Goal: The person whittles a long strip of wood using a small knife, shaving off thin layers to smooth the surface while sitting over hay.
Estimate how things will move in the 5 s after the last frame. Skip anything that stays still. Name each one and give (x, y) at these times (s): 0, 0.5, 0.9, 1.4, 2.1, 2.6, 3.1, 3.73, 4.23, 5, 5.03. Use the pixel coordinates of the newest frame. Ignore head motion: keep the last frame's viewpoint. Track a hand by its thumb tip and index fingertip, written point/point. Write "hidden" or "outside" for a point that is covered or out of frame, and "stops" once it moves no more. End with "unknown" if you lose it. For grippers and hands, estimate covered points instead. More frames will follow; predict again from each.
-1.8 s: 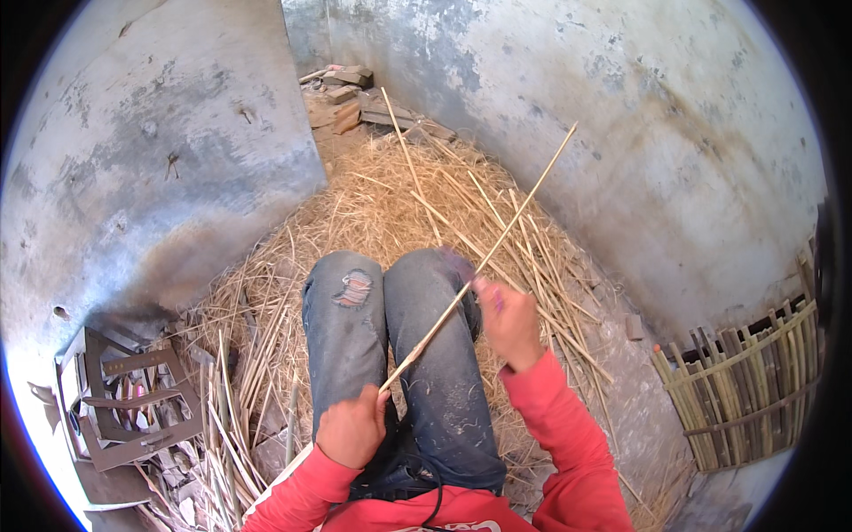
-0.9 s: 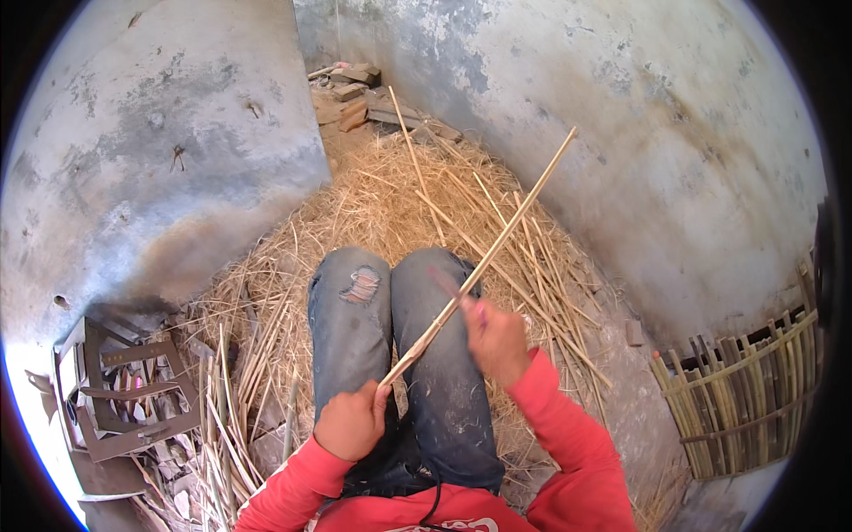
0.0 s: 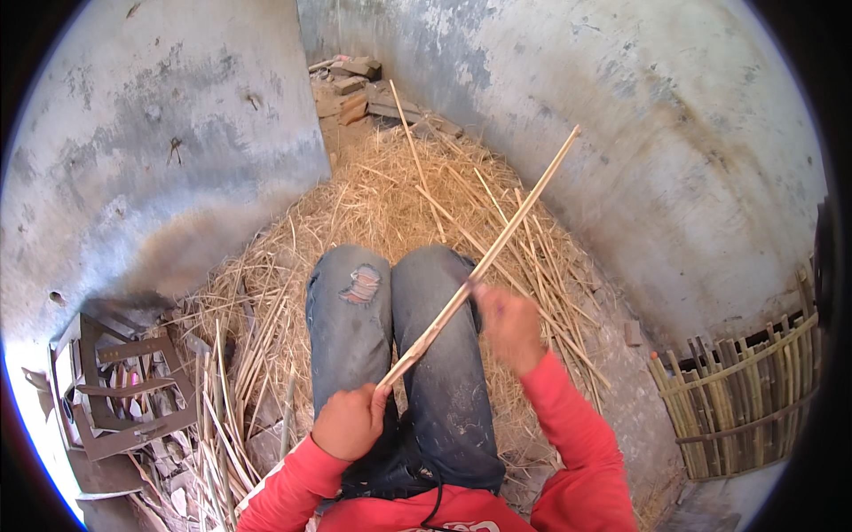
long bamboo strip: (419, 347) (404, 364) (373, 377) (373, 378) (377, 381) (380, 385) (392, 380) (387, 383) (360, 384) stops
small pink-handled knife: (477, 289) (532, 230) (553, 216) (508, 277) (514, 273) (436, 358) (517, 302) (531, 280) (532, 257) (456, 332) (460, 330)
left hand: (386, 388)/(375, 406) (355, 410)/(346, 427) (291, 441)/(279, 446) (294, 436)/(289, 434) (294, 437)/(294, 424) (305, 443)/(304, 433) (343, 436)/(340, 444) (343, 433)/(334, 442) (270, 439)/(265, 457) (277, 430)/(266, 447) (278, 431)/(268, 447)
right hand: (485, 291)/(490, 310) (538, 238)/(537, 262) (558, 217)/(557, 243) (524, 284)/(521, 294) (528, 276)/(529, 294) (452, 357)/(462, 361) (495, 311)/(503, 311) (520, 294)/(526, 303) (535, 269)/(532, 286) (471, 331)/(481, 347) (471, 332)/(481, 348)

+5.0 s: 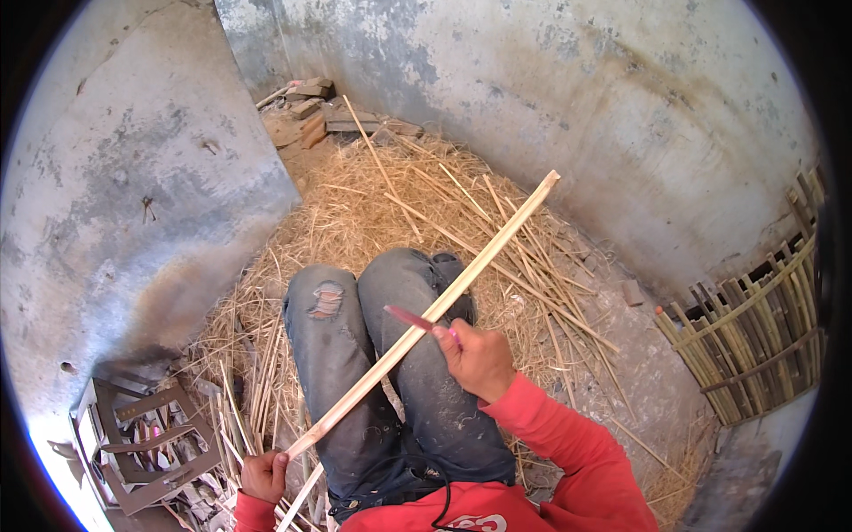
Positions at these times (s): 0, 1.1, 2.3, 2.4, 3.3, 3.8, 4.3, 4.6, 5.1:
long bamboo strip: (357, 391) (412, 351) (401, 351) (401, 351) (402, 353) (408, 347) (413, 340) (386, 369) (348, 398)
small pink-handled knife: (431, 327) (439, 329) (504, 236) (516, 218) (486, 244) (435, 308) (442, 285) (480, 257) (552, 200)
left hand: (285, 454)/(280, 472) (374, 400)/(377, 418) (362, 417)/(361, 400) (357, 417)/(357, 399) (362, 422)/(357, 401) (372, 414)/(370, 396) (376, 411)/(374, 393) (345, 435)/(347, 419) (276, 463)/(277, 447)
right hand: (441, 327)/(457, 340) (446, 323)/(464, 341) (511, 242)/(509, 215) (520, 228)/(519, 202) (494, 252)/(487, 232) (454, 318)/(442, 292) (451, 315)/(439, 292) (488, 271)/(482, 244) (555, 207)/(555, 181)

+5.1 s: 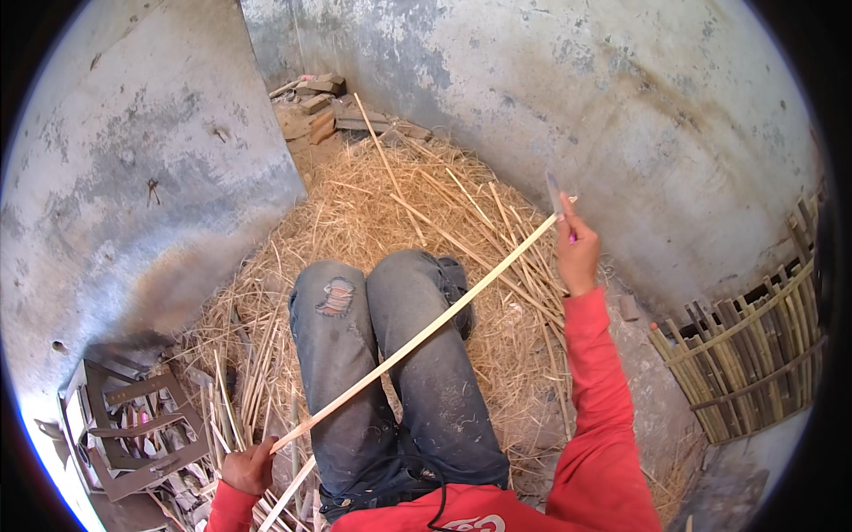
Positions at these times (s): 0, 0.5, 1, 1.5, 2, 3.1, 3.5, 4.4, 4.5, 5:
long bamboo strip: (346, 396) (348, 395) (349, 393) (352, 390) (352, 389) (349, 390) (376, 377) (411, 349) stops
small pink-handled knife: (560, 213) (509, 249) (494, 256) (566, 228) (510, 252) (484, 263) (441, 314) (439, 293) (489, 264) (503, 252)
left hand: (270, 458)/(271, 442) (273, 456)/(275, 440) (280, 451)/(281, 434) (277, 441)/(280, 426) (283, 440)/(286, 426) (293, 444)/(293, 431) (330, 436)/(326, 420) (370, 415)/(367, 390) stops
right hand: (562, 220)/(565, 194) (521, 255)/(520, 228) (507, 269)/(505, 239) (569, 233)/(568, 208) (521, 266)/(516, 240) (493, 281)/(485, 256) (462, 319)/(453, 287) (460, 313)/(452, 295) (486, 285)/(479, 285) (506, 258)/(506, 236)

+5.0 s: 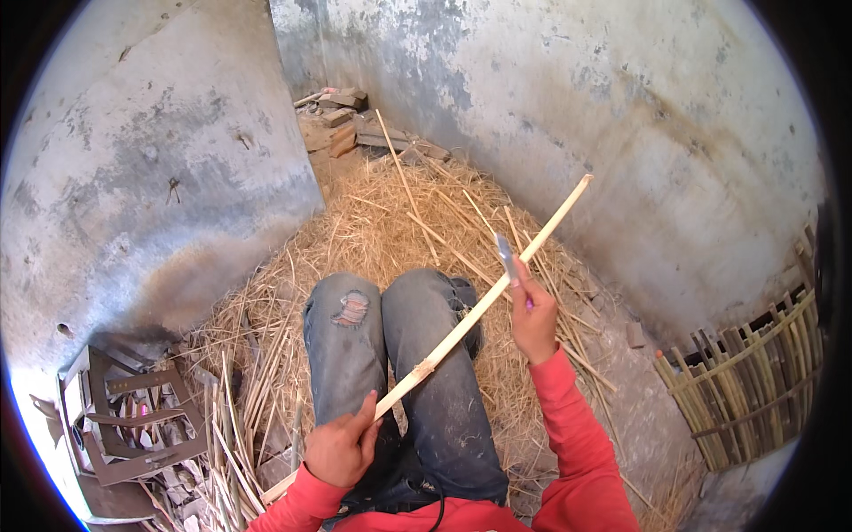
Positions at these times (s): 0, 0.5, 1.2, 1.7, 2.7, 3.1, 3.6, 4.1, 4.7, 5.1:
long bamboo strip: (423, 368) (420, 373) (371, 403) (354, 410) (352, 406) (351, 407) (365, 401) (381, 389) (424, 356) (429, 350)
small pink-handled knife: (514, 277) (504, 283) (549, 260) (554, 270) (518, 274) (528, 260) (495, 287) (520, 266) (490, 283) (448, 328)
left hand: (375, 426)/(374, 396) (374, 432)/(370, 402) (309, 453)/(302, 442) (289, 455)/(275, 461) (290, 448)/(275, 452) (297, 445)/(284, 450) (320, 438)/(308, 444) (338, 427)/(320, 441) (380, 405)/(361, 419) (389, 397)/(369, 415)
right hand: (517, 282)/(517, 261) (503, 300)/(503, 281) (552, 268)/(556, 243) (553, 276)/(558, 252) (524, 281)/(523, 256) (526, 273)/(529, 246) (507, 291)/(505, 265) (526, 273)/(525, 247) (486, 305)/(476, 282) (463, 333)/(455, 308)

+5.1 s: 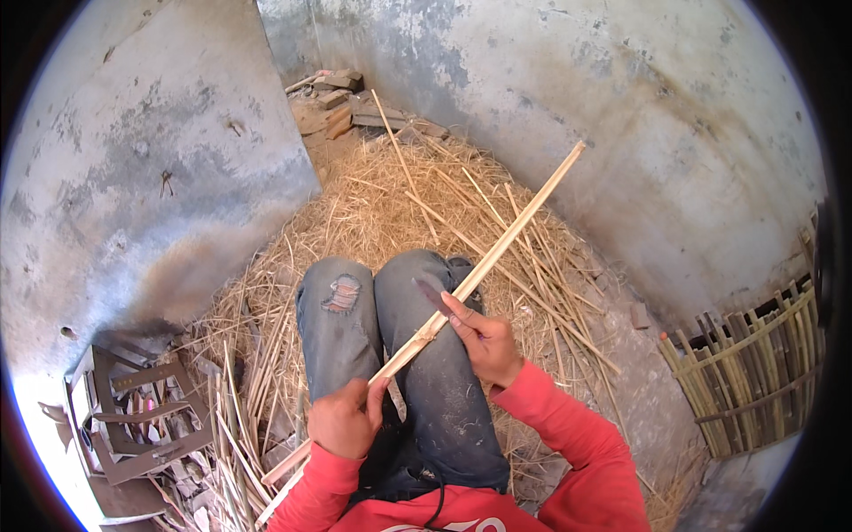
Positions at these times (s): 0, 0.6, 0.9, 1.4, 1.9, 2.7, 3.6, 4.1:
long bamboo strip: (426, 334) (432, 331) (435, 333) (445, 319) (451, 316) (458, 303) (455, 305) (453, 308)
small pink-handled knife: (446, 310) (445, 314) (465, 302) (475, 282) (459, 308) (463, 355) (512, 312) (517, 313)
left hand: (385, 383)/(366, 403) (385, 382)/(370, 396) (323, 446)/(316, 438) (303, 444)/(296, 462) (309, 440)/(303, 460) (323, 441)/(316, 461) (313, 438)/(304, 459) (312, 435)/(304, 456)
right hand: (462, 315)/(453, 289) (457, 321)/(446, 295) (473, 309)/(465, 282) (488, 294)/(482, 267) (467, 320)/(455, 292) (450, 354)/(458, 314) (517, 324)/(510, 298) (520, 322)/(512, 294)

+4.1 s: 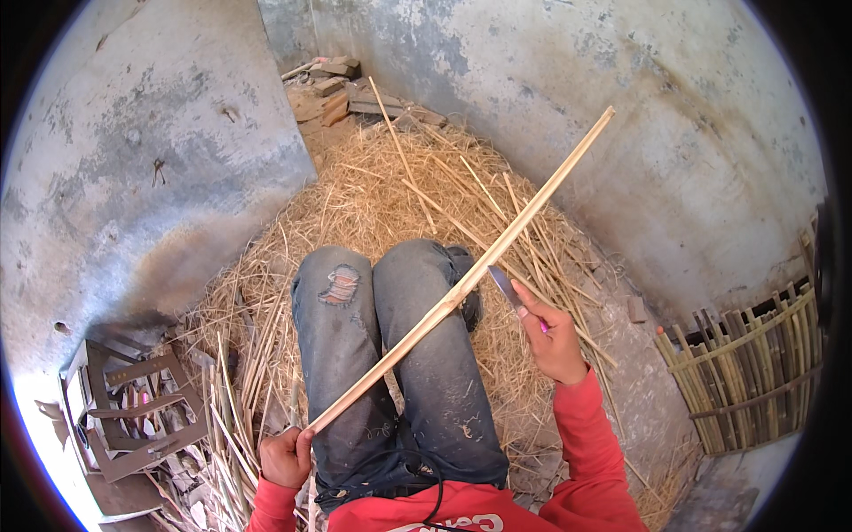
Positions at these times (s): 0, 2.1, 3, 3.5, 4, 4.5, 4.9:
small pink-handled knife: (519, 306) (484, 341) (545, 270) (482, 271) (505, 260) (476, 276) (412, 338)
right hand: (522, 315)/(515, 286) (496, 350)/(477, 327) (518, 285)/(551, 238) (466, 288)/(477, 225) (495, 268)/(500, 228) (464, 305)/(455, 278) (438, 342)/(425, 317)

